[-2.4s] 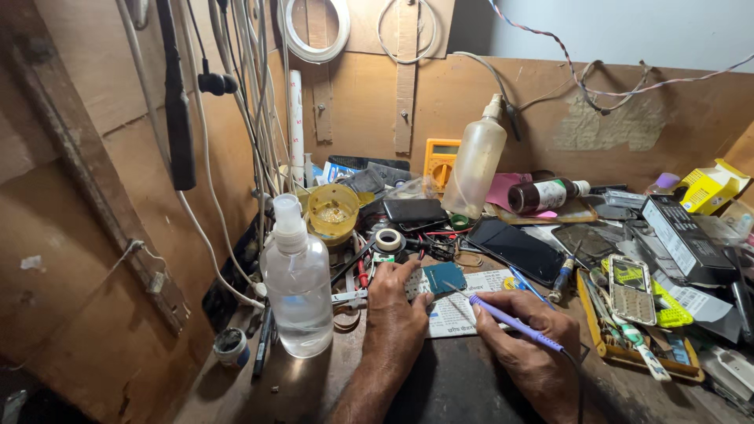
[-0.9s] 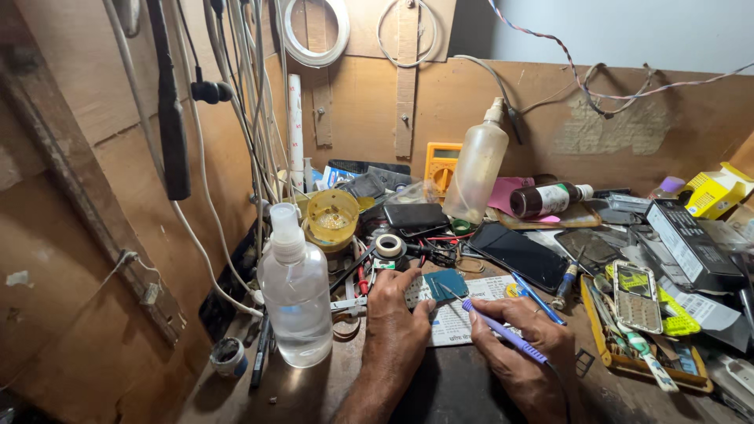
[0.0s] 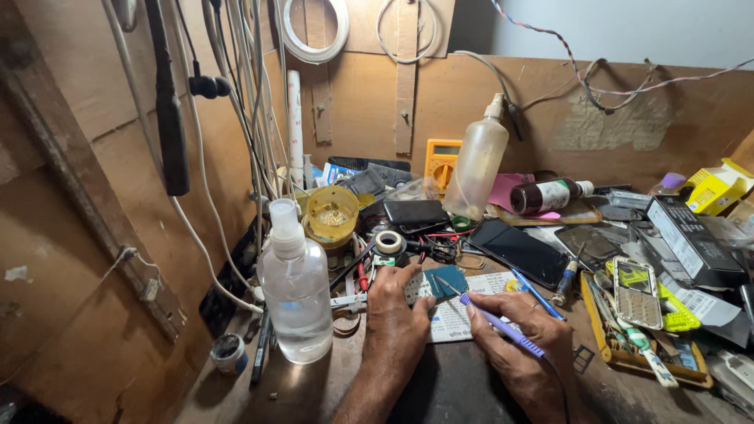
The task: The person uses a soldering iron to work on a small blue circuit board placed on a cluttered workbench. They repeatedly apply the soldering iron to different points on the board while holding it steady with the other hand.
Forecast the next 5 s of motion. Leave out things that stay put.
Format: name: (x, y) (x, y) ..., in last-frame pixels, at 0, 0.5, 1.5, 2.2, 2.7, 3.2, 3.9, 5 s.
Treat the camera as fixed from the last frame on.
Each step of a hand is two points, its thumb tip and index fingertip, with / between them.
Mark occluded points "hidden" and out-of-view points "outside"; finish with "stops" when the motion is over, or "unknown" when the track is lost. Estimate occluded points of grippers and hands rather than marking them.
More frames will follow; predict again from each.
purple soldering iron: (494, 320) (493, 319) (494, 317) (493, 319) (511, 308) (591, 364) hidden (491, 323)
right hand: (473, 315)/(474, 295) (472, 317)/(473, 295) (473, 315)/(476, 294) (472, 317)/(474, 296) (490, 303)/(493, 285) (558, 350)/(558, 325) (626, 395)/(621, 379) (477, 326)/(476, 300)

